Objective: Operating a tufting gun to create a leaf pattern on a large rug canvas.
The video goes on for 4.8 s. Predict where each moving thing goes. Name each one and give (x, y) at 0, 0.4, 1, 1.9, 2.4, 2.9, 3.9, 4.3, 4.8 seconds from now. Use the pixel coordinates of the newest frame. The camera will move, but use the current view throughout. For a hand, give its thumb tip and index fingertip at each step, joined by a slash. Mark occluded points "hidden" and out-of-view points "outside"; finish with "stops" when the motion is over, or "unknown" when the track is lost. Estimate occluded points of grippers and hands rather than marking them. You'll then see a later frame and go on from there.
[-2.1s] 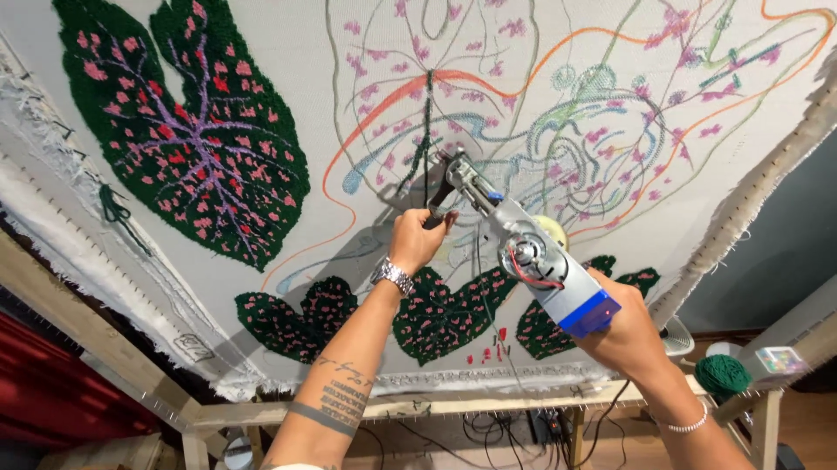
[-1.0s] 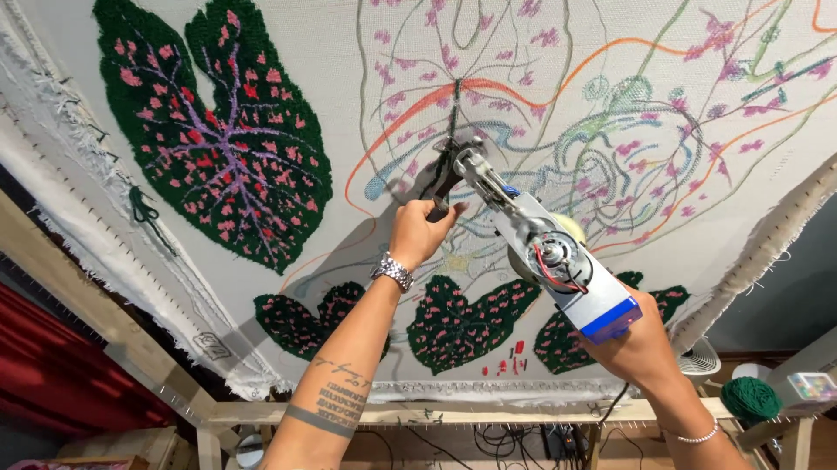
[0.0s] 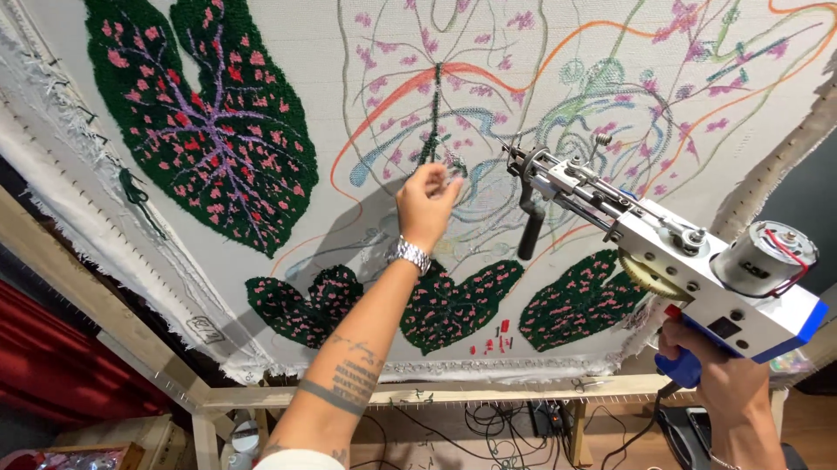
silver and blue tufting gun: (667, 255) (660, 259) (654, 259) (643, 269) (583, 287) (563, 318) (557, 339) (556, 342) (558, 346)
left hand: (460, 179)/(445, 170) (456, 172)/(450, 161) (457, 172)/(445, 160) (441, 186)/(438, 199) (495, 288)/(497, 276) (454, 270)/(460, 281) (457, 281)/(468, 294) (466, 288)/(469, 299) (469, 286)/(470, 293)
right hand: (673, 329)/(676, 315) (674, 338)/(680, 318) (669, 340)/(680, 319) (675, 350)/(675, 329) (617, 341)/(614, 332) (591, 367)/(587, 335) (641, 403)/(635, 369) (660, 415)/(653, 380) (584, 392)/(581, 360)

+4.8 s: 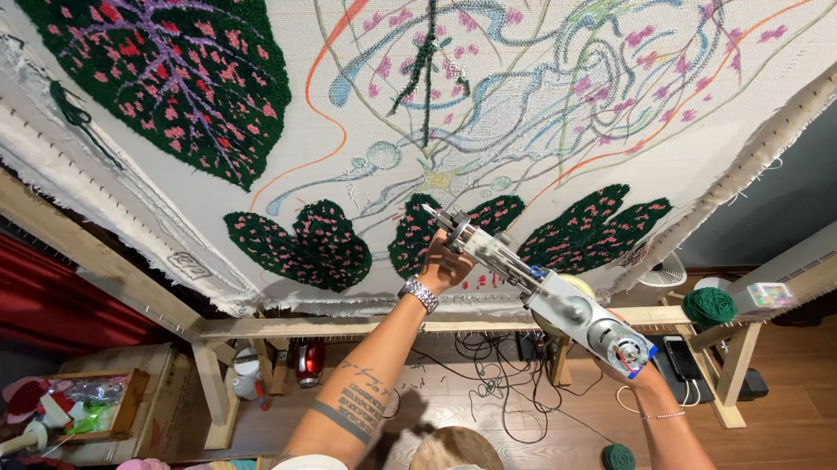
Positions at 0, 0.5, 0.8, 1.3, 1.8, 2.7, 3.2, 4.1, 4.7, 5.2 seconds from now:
silver and blue tufting gun: (549, 295) (551, 297) (549, 298) (548, 312) (550, 339) (585, 348) (587, 352) (448, 417) (434, 423) (447, 412)
left hand: (457, 231)/(458, 238) (476, 253)/(474, 257) (474, 257)/(469, 259) (472, 267)/(473, 271) (475, 258)/(481, 265) (520, 279)/(519, 279) (540, 286)/(542, 277) (506, 349)/(501, 361) (488, 377)/(471, 386) (496, 378)/(488, 386)
right hand: (572, 341)/(571, 309) (562, 350)/(563, 317) (568, 354)/(565, 327) (571, 370)/(575, 334) (560, 354)/(559, 333) (524, 349)/(526, 316) (526, 409)/(534, 367) (598, 415)/(598, 411) (538, 395)/(541, 392) (538, 382)/(535, 378)

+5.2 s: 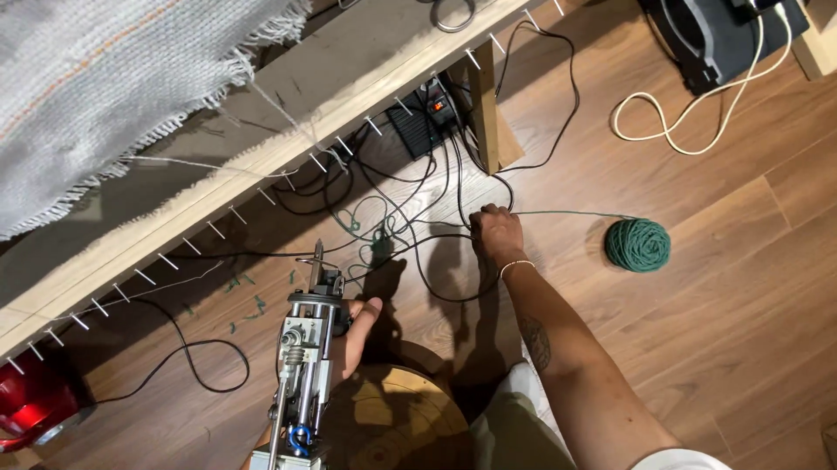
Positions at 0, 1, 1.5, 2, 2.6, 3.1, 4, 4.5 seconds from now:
silver and blue tufting gun: (298, 437) outside outside outside outside outside outside outside
left hand: (379, 303)/(371, 322) (257, 323)/(296, 281) (217, 231)/(217, 287) outside outside outside unknown
right hand: (481, 227)/(475, 223) (412, 165)/(410, 143) unknown

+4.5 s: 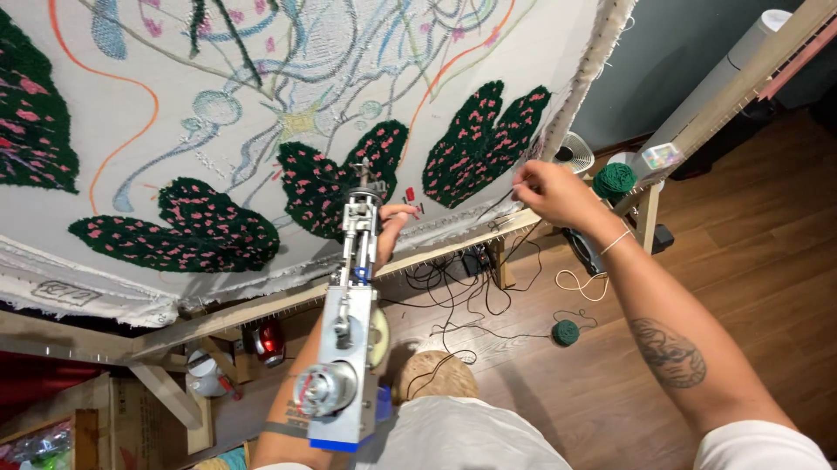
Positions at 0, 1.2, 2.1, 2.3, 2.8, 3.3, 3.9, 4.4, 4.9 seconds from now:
silver and blue tufting gun: (348, 329) (347, 343) (361, 350) (356, 345) (360, 336) (365, 326) (365, 325) (370, 328) (389, 331)
green yarn strand: (497, 205) (411, 284) (393, 246) (386, 239) (359, 231) (331, 247) (330, 248) (365, 264) (438, 323)
left hand: (403, 217)/(410, 213) (400, 254)/(412, 253) (383, 253)/(396, 252) (379, 254)/(390, 248) (358, 250)/(370, 251) (345, 253)/(346, 257) (349, 255)/(344, 254) (351, 254)/(351, 254) (341, 244)/(336, 243)
right hand: (517, 187)/(519, 186) (418, 268)/(410, 273) (401, 230)/(392, 233) (399, 226)/(391, 227) (369, 224)/(362, 228) (337, 256)/(332, 266) (338, 249)/(332, 259) (365, 266)/(361, 273) (372, 304)/(362, 309)

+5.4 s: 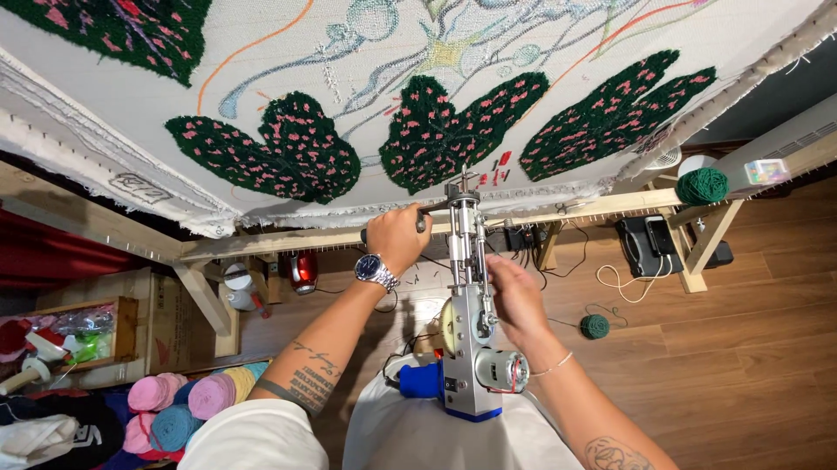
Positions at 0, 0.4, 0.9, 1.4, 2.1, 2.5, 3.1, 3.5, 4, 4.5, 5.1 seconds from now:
silver and blue tufting gun: (468, 313) (466, 312) (465, 311) (464, 312) (465, 316) (460, 313) (501, 307) (514, 310) (523, 304) (508, 303) (491, 308)
green yarn strand: (490, 251) (506, 235) (503, 230) (501, 226) (500, 205) (480, 193) (544, 312) stops
small wire needle threader: hidden hidden hidden hidden hidden hidden hidden (711, 107) (634, 98) (494, 168) (477, 164)
left hand: (428, 214)/(419, 218) (428, 217)/(418, 214) (426, 215)/(417, 209) (425, 215)/(415, 211) (427, 216)/(421, 214) (447, 220)/(449, 200) (502, 227)/(504, 218) (498, 227)/(496, 214) (495, 218)/(492, 208) (484, 219)/(482, 207) (471, 222)/(469, 208)
right hand: (492, 263)/(480, 259) (513, 246)/(498, 245) (513, 239)/(496, 240) (505, 232)/(501, 223) (505, 195)/(499, 201) (481, 187)/(475, 189) (511, 206)/(506, 202) (694, 102)/(704, 100) (640, 98)/(643, 97) (498, 169)/(488, 168) (491, 171)/(480, 154)

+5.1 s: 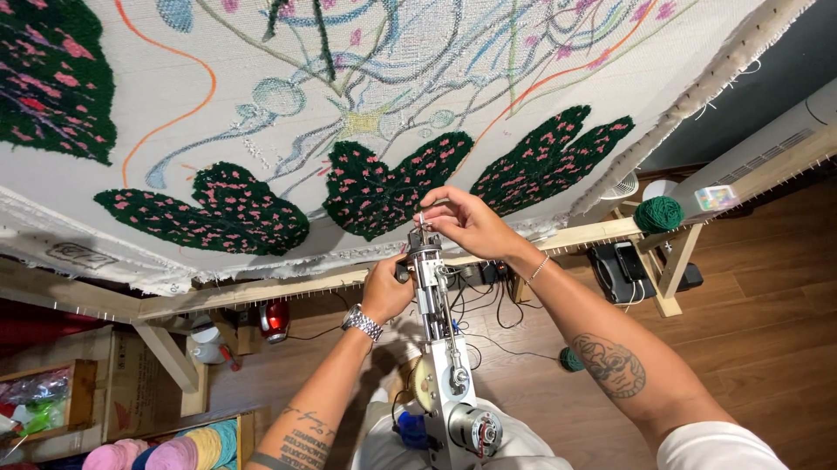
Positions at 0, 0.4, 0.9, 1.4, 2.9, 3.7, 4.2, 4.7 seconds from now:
silver and blue tufting gun: (446, 362) (438, 362) (436, 366) (435, 367) (425, 358) (418, 363) stops
green yarn strand: (517, 352) (517, 352) (517, 352) (517, 352) (426, 234) (444, 256) (437, 243) (433, 240)
small wire needle threader: (418, 218) (398, 219) (381, 225) (362, 211) (368, 218) (384, 225) (371, 222) (367, 223)
left hand: (422, 272)/(421, 258) (415, 272)/(414, 260) (412, 274)/(411, 259) (410, 277)/(407, 262) (399, 272)/(398, 260) (395, 272)/(395, 255) stops
right hand: (433, 224)/(422, 209) (429, 232)/(418, 211) (418, 225)/(404, 208) (405, 205)/(397, 198) (429, 246)/(414, 235) (446, 269)/(448, 260) (415, 249)/(416, 253) (411, 243)/(413, 236)

